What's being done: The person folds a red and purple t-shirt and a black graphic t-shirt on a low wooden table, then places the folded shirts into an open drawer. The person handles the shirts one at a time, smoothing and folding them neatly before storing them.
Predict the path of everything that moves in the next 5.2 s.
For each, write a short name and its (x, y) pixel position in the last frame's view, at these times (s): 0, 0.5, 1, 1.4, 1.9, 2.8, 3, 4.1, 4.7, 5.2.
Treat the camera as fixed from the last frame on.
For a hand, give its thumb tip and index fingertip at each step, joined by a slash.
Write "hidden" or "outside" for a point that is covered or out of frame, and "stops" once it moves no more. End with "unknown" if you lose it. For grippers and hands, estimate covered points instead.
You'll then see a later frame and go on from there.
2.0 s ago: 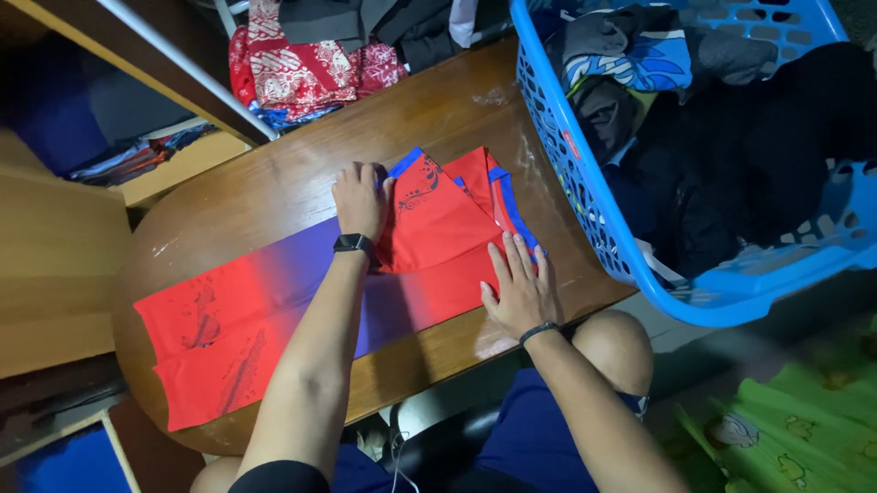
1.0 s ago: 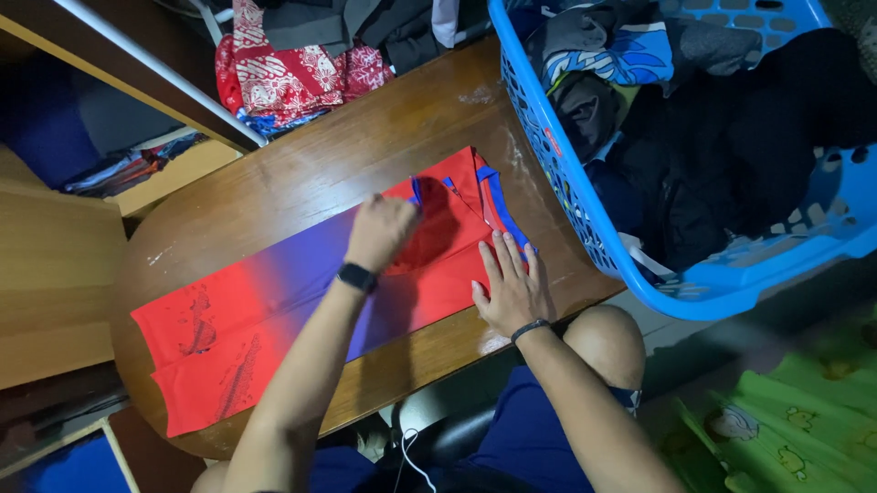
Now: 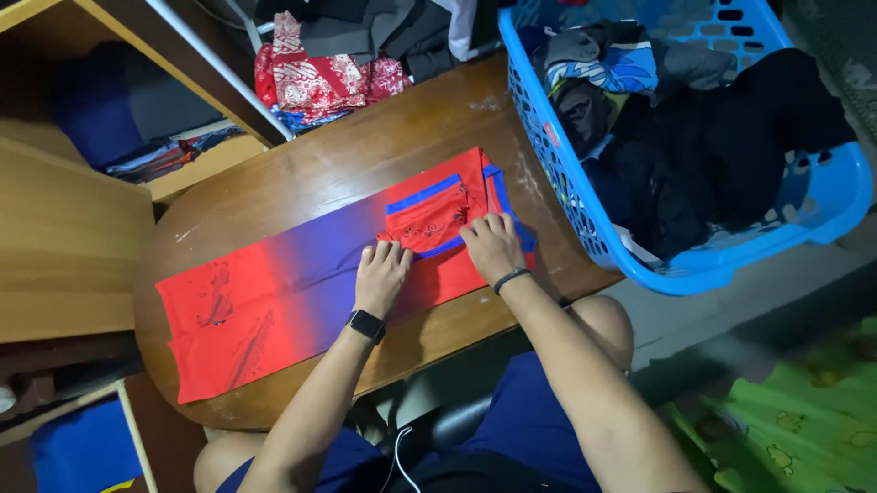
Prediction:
red and purple t-shirt: (340, 274) (339, 273) (341, 272) (344, 271) (342, 272) (344, 268) (344, 268) (345, 263) (330, 268) (311, 267)
left hand: (404, 258)/(404, 257) (410, 269)/(412, 261) (413, 284)/(417, 279) (421, 288)/(422, 278) (394, 264)/(397, 240) (436, 256)/(434, 225) (433, 258)/(433, 224) (218, 364)/(204, 361) (196, 332)/(187, 321) (178, 332)/(164, 335)
right hand: (468, 237)/(468, 236) (475, 254)/(477, 257) (489, 261)/(491, 265) (495, 260)/(495, 260) (452, 240)/(450, 215) (440, 250)/(440, 211) (444, 251)/(445, 212) (345, 289)/(329, 261) (229, 318)/(229, 305) (204, 306)/(201, 294)

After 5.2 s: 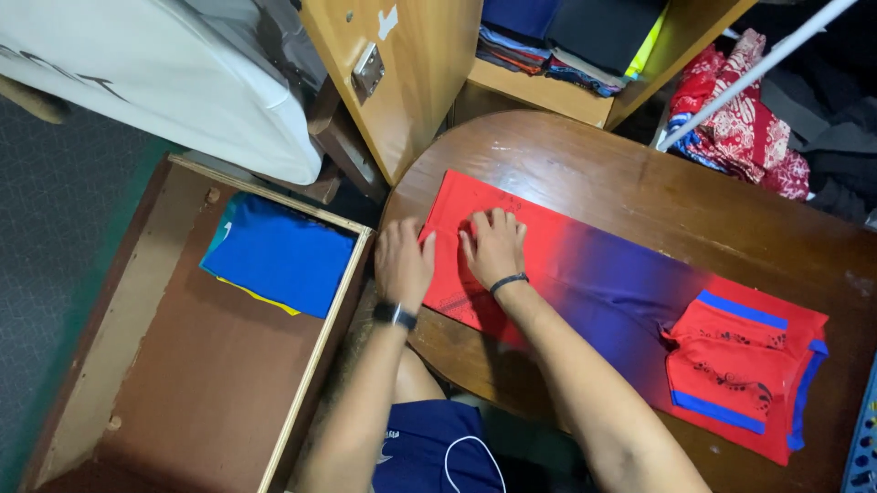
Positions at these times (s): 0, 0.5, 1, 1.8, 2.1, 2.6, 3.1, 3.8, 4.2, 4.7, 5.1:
red and purple t-shirt: (610, 301) (612, 296) (628, 312) (650, 326) (656, 328) (664, 333) (637, 321) (679, 307) (674, 309) stops
left hand: (433, 238)/(417, 228) (426, 293)/(399, 284) (466, 314)/(456, 299) (532, 343)/(532, 343) (550, 351)/(538, 351) (506, 277)/(501, 265) (507, 252)/(492, 254) (512, 317)/(487, 301) (554, 320)/(574, 286) (525, 276)/(546, 245) (547, 312)/(566, 282)
right hand: (465, 232)/(473, 222) (457, 191)/(458, 167) (492, 199)/(487, 191) (566, 234)/(562, 226) (572, 238)/(573, 226) (715, 356)/(734, 348) (748, 393)/(762, 400) (780, 294)/(823, 292) (515, 415)/(549, 361) (515, 428)/(527, 387) (499, 401)/(524, 351)

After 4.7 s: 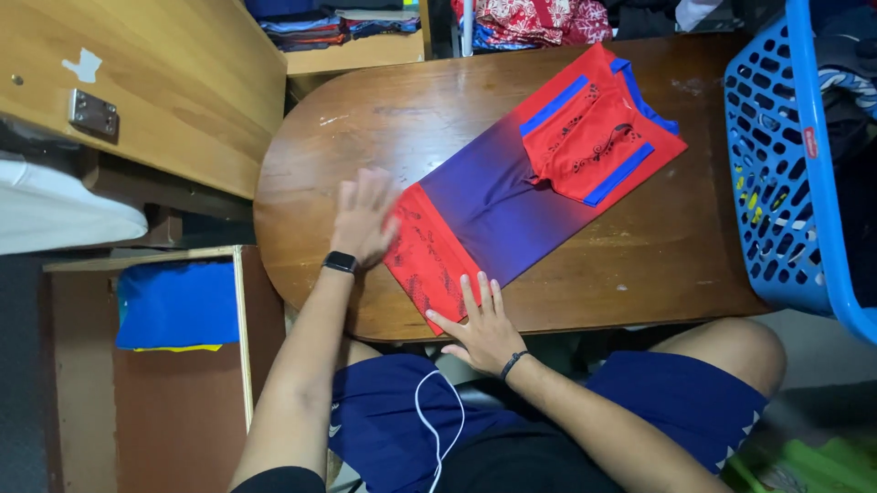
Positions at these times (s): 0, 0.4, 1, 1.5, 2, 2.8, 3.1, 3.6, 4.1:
red and purple t-shirt: (518, 189) (520, 188) (520, 189) (517, 188) (515, 189) (520, 190) (527, 192) (543, 187) (552, 183)
left hand: (396, 222)/(398, 186) (427, 243)/(429, 209) (378, 245)/(386, 225) (372, 249)/(376, 242) (365, 230)/(367, 230) (365, 235)/(362, 232) (385, 218)/(378, 214) (457, 172)/(453, 169) (447, 180)/(437, 178)
right hand: (442, 352)/(427, 313) (414, 337)/(411, 284) (432, 342)/(435, 317) (426, 334)/(436, 324) (430, 333)/(440, 328) (438, 335)/(441, 333) (479, 328)/(476, 327) (554, 258)/(547, 259) (547, 265)/(561, 246)

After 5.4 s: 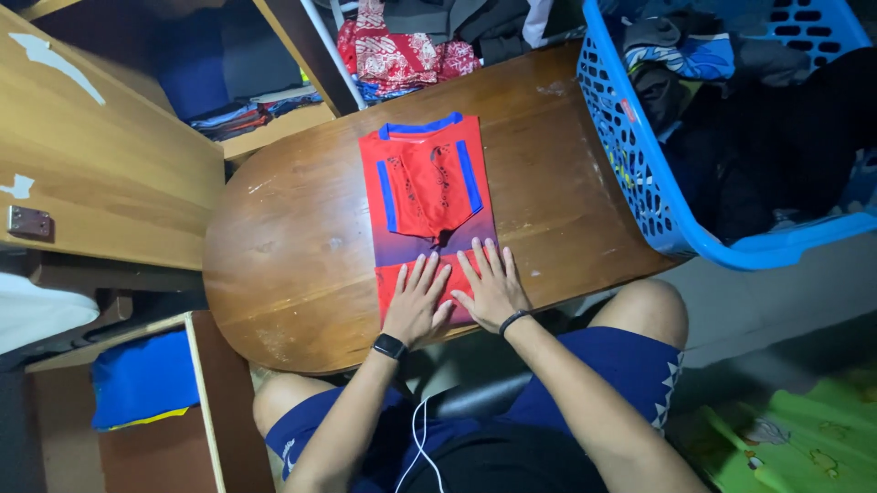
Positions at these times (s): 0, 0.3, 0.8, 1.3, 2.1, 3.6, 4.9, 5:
red and purple t-shirt: (433, 223) (430, 225) (432, 226) (430, 224) (432, 239) (431, 230) (433, 264) (433, 262)
left hand: (450, 303)/(449, 268) (434, 306)/(433, 268) (429, 283)/(430, 251) (383, 339)/(391, 325) (378, 286)/(374, 286) (402, 315)/(401, 276) (371, 256)/(367, 264) (370, 248)/(369, 249)
right hand: (451, 290)/(459, 253) (453, 295)/(467, 251) (458, 306)/(472, 255) (498, 323)/(490, 309) (507, 257)/(507, 252) (472, 290)/(470, 242) (484, 224)/(487, 222) (480, 217)/(485, 217)

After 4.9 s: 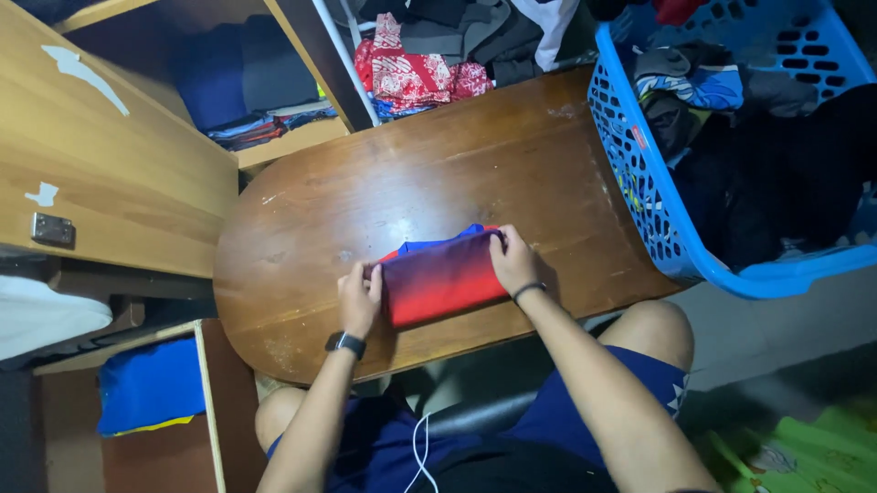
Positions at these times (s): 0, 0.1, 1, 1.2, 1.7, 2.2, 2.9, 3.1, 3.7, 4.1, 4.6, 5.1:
red and purple t-shirt: (441, 278) (441, 276) (443, 266) (442, 267) (468, 288) (471, 307) (332, 390) (261, 413) (98, 419) (139, 392) (140, 378) (146, 375)
left hand: (381, 268)/(376, 276) (379, 259)/(378, 260) (442, 270)/(450, 239) (435, 263)/(438, 232) (441, 297)/(437, 275) (442, 324)/(444, 307) (272, 394)/(326, 363) (231, 412)/(252, 395) (83, 428)/(74, 435) (145, 401)/(121, 421) (164, 370)/(146, 348) (165, 368)/(139, 348)
right hand: (493, 239)/(496, 237) (489, 232)/(494, 233) (447, 255)/(459, 223) (450, 254)/(466, 218) (489, 319)/(504, 309) (459, 314)/(475, 295) (325, 379)/(318, 340) (244, 407)/(240, 362) (141, 385)/(103, 359) (189, 347)/(164, 340) (176, 400)/(159, 361) (183, 402)/(182, 363)

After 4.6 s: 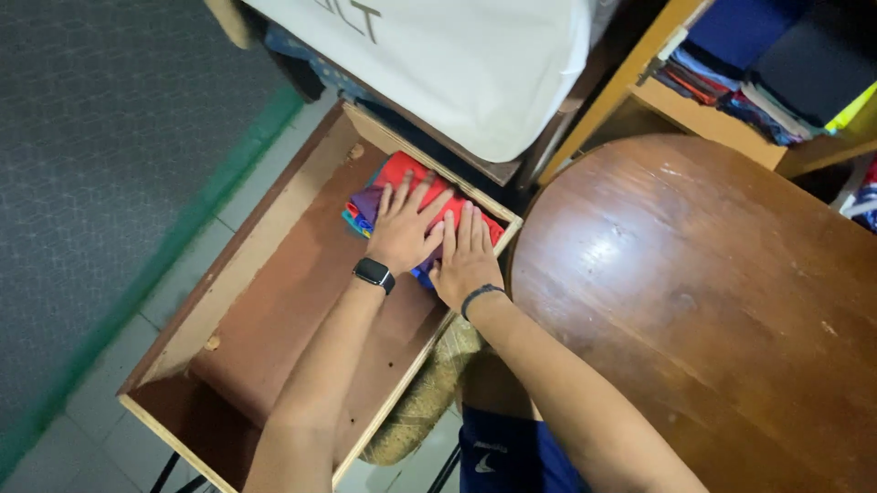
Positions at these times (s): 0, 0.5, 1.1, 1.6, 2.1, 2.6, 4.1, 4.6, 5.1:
left hand: (442, 225)/(451, 193) (437, 220)/(441, 184) (473, 256)/(432, 179) (556, 276)/(536, 235) outside/(764, 466) outside/(763, 464) outside outside outside
right hand: (434, 265)/(450, 217) (434, 271)/(463, 237) (548, 335)/(559, 302) outside outside outside outside outside outside

